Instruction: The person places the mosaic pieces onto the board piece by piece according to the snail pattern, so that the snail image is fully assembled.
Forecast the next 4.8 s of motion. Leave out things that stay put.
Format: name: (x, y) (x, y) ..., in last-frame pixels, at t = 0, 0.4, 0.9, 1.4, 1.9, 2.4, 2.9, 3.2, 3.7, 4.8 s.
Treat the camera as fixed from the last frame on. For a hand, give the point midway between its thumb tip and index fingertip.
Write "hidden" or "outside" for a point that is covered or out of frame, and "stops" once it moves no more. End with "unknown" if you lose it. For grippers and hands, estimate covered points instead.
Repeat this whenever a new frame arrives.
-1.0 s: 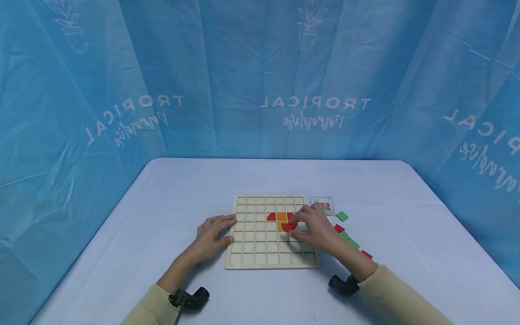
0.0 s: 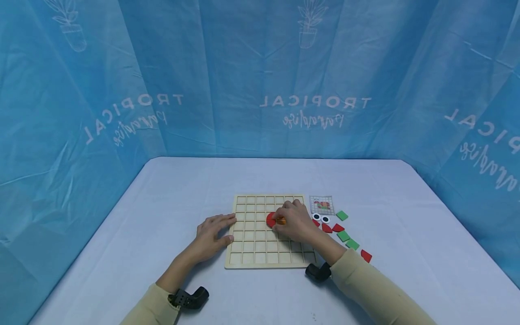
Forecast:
green square mosaic piece: (352, 245) (352, 245) (352, 245) (352, 245) (352, 245) (353, 244) (354, 242) (342, 237) (300, 231) (283, 234)
right hand: (268, 224) (267, 225) (277, 219) (317, 227) (338, 241) (346, 244) (346, 242) (334, 237) (293, 231) (276, 234)

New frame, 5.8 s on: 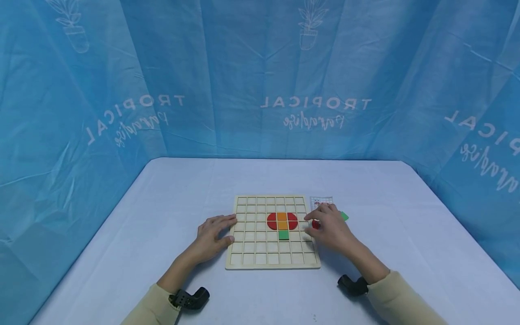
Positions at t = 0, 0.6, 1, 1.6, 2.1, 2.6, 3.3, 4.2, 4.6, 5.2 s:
red quarter-circle mosaic piece: (367, 257) (367, 257) (367, 257) (364, 254) (364, 254) (363, 253) (339, 239) (294, 235) stops
right hand: (299, 225) (347, 241) (361, 251) (353, 252) (357, 255) (353, 253) (328, 240) (285, 234) stops

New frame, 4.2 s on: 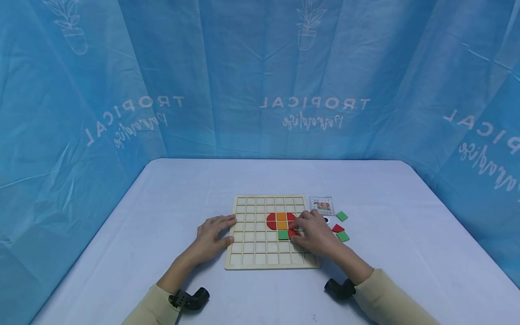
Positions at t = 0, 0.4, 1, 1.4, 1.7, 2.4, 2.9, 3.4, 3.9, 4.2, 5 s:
green square mosaic piece: (342, 216) (342, 216) (342, 216) (342, 216) (342, 216) (343, 218) (343, 219) (323, 219) (292, 230) (278, 232) (272, 235)
right hand: (285, 233) (285, 234) (288, 234) (316, 222) (329, 218) (335, 218) (336, 219) (317, 220) (286, 230) (273, 233) (265, 235)

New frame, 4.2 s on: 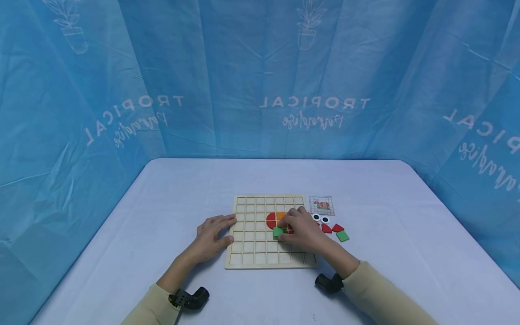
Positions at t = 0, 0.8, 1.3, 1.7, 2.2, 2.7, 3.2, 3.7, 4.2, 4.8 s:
red quarter-circle mosaic piece: (315, 225) (315, 225) (315, 225) (315, 225) (315, 225) (315, 225) (315, 224) (295, 223) (266, 230) (261, 234)
right hand: (273, 232) (265, 235) (269, 230) (298, 224) (317, 227) (311, 228) (311, 226) (291, 224) (262, 230) (257, 235)

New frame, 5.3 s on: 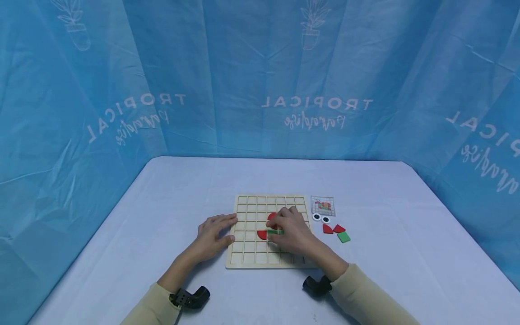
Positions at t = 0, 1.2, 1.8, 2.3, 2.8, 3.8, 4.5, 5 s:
green square mosaic piece: (344, 237) (344, 237) (341, 239) (330, 232) (284, 223) (262, 225) stops
right hand: (262, 232) (338, 238) (336, 240) (326, 232) (281, 223) (258, 223) (268, 221) (301, 222)

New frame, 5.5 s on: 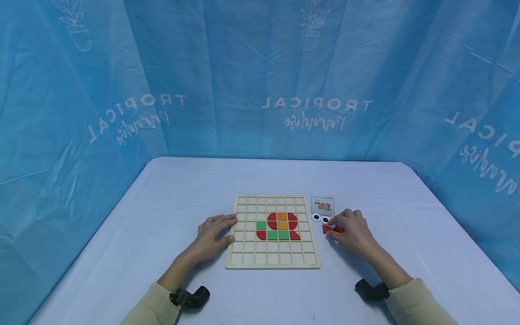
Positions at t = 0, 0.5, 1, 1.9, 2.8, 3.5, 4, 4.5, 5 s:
red quarter-circle mosaic piece: (327, 229) (327, 229) (322, 228) (261, 209) (261, 215) stops
right hand: (321, 229) (321, 229) (315, 227) (255, 209) (255, 214) (258, 212) (305, 219) (333, 235) (337, 237)

